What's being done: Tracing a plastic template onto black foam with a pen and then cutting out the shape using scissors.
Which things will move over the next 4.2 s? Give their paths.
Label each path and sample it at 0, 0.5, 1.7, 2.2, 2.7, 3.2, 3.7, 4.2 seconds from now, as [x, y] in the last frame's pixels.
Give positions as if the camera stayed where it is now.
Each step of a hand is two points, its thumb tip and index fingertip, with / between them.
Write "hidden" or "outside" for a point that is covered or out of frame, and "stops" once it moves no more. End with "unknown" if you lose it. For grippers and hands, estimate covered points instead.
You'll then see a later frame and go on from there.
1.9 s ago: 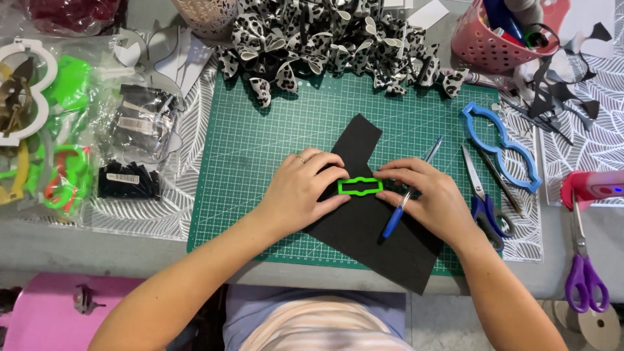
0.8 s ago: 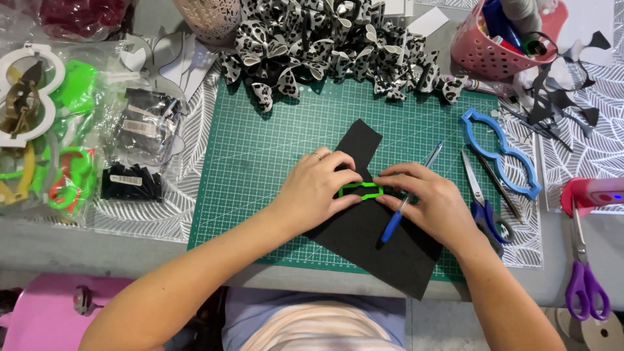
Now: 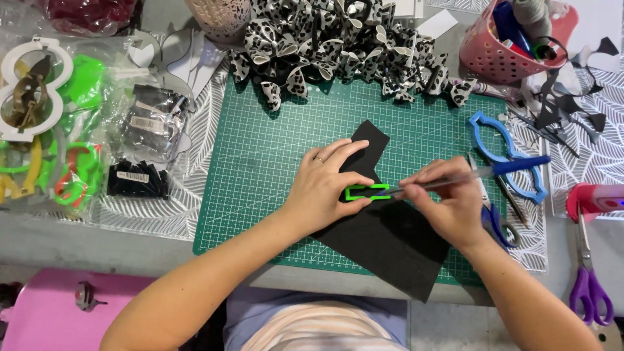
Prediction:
blue-capped ballpoint pen: [463, 176] [436, 201] [419, 211] [421, 203] [422, 186] [416, 181] [422, 165] [425, 165]
right hand: [403, 187]/[422, 180] [379, 194]/[395, 191] [367, 199]/[377, 197] [366, 194]/[380, 193] [366, 192]/[379, 189] [366, 191]/[377, 185] [374, 182]/[386, 179] [376, 181]/[389, 179]

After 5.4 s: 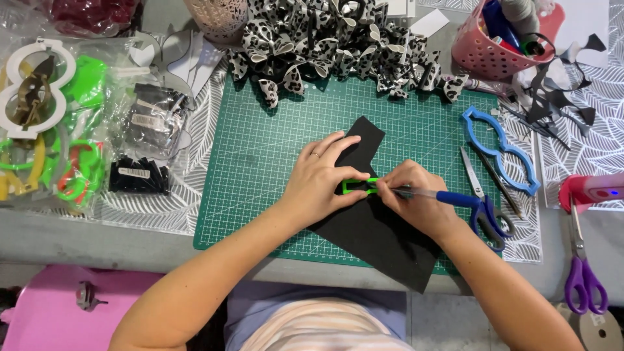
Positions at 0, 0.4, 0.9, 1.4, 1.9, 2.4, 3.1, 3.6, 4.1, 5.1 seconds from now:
small green plastic template: [364, 186] [365, 186] [364, 185] [360, 186] [356, 187] [362, 186] [362, 187] [363, 186] [351, 140] [443, 136]
blue-capped ballpoint pen: [427, 194] [432, 195] [416, 192] [374, 215] [367, 181] [394, 155] [404, 152] [409, 147] [485, 178] [451, 119]
left hand: [365, 196]/[364, 178] [365, 196]/[364, 179] [364, 195]/[364, 179] [365, 196]/[363, 180] [363, 195]/[360, 181] [365, 197]/[363, 180] [364, 196]/[363, 179] [364, 196]/[362, 180] [345, 149]/[350, 130] [324, 151]/[321, 130]
right hand: [378, 185]/[392, 183] [388, 181]/[400, 184] [385, 178]/[396, 182] [377, 191]/[381, 194] [367, 182]/[381, 181] [375, 178]/[383, 168] [370, 174]/[382, 169] [368, 169]/[383, 166] [452, 132]/[435, 119] [467, 130]/[467, 121]

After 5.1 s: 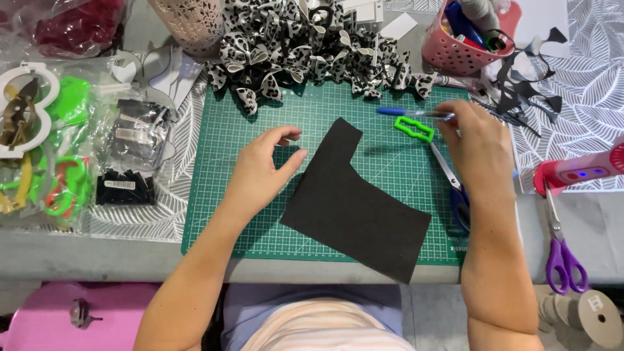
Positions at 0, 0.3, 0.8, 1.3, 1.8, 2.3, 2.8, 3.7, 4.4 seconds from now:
black foam sheet: [348, 207] [348, 207] [348, 207] [356, 217] [372, 178] [370, 178] [384, 186] [378, 181] [378, 181]
blue-handled scissors: [455, 187] [455, 187] [455, 187] [466, 200] [460, 203] [508, 261] [398, 266] [378, 248] [379, 250]
left hand: [303, 152]/[301, 133] [301, 157]/[296, 138] [315, 212]/[301, 152] [332, 202]/[331, 213] [369, 189]/[378, 171] [386, 192]/[392, 190] [383, 207]/[383, 182] [380, 204]/[377, 176] [381, 206]/[378, 180]
right hand: [440, 124]/[439, 115] [442, 128]/[446, 117] [467, 234]/[477, 209] [464, 228]/[475, 208] [473, 237]/[467, 191] [480, 292]/[477, 260] [391, 286]/[379, 274] [378, 273]/[370, 261] [378, 274]/[371, 264]

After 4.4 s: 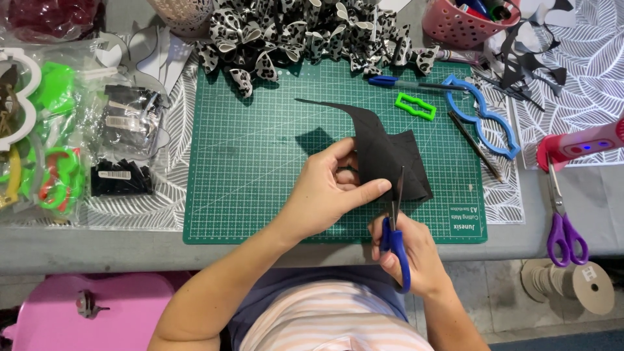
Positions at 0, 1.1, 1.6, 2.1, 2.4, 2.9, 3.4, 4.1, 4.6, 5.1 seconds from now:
black foam sheet: [384, 158] [386, 159] [385, 159] [390, 154] [383, 135] [354, 150] [348, 149] [352, 153] [362, 155] [357, 150]
blue-handled scissors: [394, 226] [396, 230] [397, 230] [396, 233] [401, 237] stops
left hand: [386, 184]/[382, 158] [387, 186]/[384, 158] [386, 187]/[382, 163] [391, 166]/[385, 153] [386, 182]/[387, 145] [380, 202]/[371, 181] [376, 200]/[361, 206] [377, 202]/[366, 196] [384, 199]/[372, 179] [388, 201]/[359, 206]
right hand: [385, 253]/[376, 243] [384, 256]/[383, 249] [385, 257]/[382, 250] [384, 259]/[385, 256] [393, 265]/[386, 260] [398, 270]/[373, 255] [396, 267]/[370, 251] [395, 266]/[373, 253] stops

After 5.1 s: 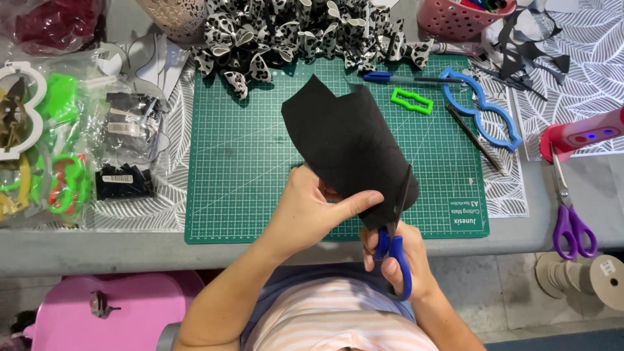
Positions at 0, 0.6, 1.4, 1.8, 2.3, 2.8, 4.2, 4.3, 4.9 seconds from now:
black foam sheet: [349, 146] [355, 151] [363, 156] [371, 158] [370, 159] [370, 164] [362, 157] [362, 161] [364, 163]
left hand: [379, 196]/[351, 201] [374, 192]/[364, 174] [377, 196]/[364, 179] [383, 201]/[369, 184] [383, 204]/[372, 185] [379, 198]/[370, 177] [365, 191]/[363, 150] [367, 195]/[364, 149] [368, 206]/[369, 152]
right hand: [386, 262]/[372, 248] [383, 266]/[374, 256] [392, 264]/[382, 258] [394, 258]/[379, 252] [396, 264]/[386, 260] [397, 269]/[389, 263] [405, 268]/[389, 271] [392, 261]/[377, 259] [391, 261]/[366, 253]

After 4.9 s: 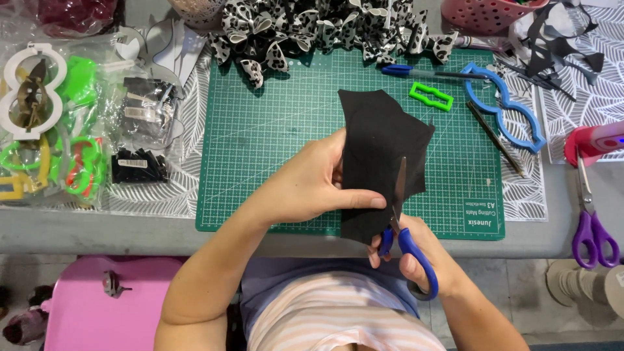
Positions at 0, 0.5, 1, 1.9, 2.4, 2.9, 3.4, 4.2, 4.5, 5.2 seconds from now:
black foam sheet: [380, 158] [379, 157] [383, 162] [384, 165] [383, 166] [390, 159] [384, 158] [379, 167] [378, 169] [369, 171]
blue-handled scissors: [397, 226] [394, 227] [397, 229] [404, 230] [406, 232] [406, 225] [408, 225] [412, 225] [410, 224] [387, 230]
left hand: [382, 202]/[386, 147] [380, 206]/[384, 146] [382, 207]/[387, 152] [389, 215]/[388, 167] [387, 218]/[387, 168] [380, 198]/[372, 111] [381, 196]/[380, 124] [380, 196]/[388, 111] [377, 197]/[386, 113] [365, 190]/[368, 153]
right hand: [404, 259]/[376, 250] [401, 262]/[376, 250] [403, 264]/[387, 257] [414, 266]/[392, 257] [414, 269]/[402, 258] [417, 265]/[394, 250] [415, 262]/[406, 249] [422, 265]/[411, 250] [421, 267]/[413, 252] [374, 257]/[374, 253]

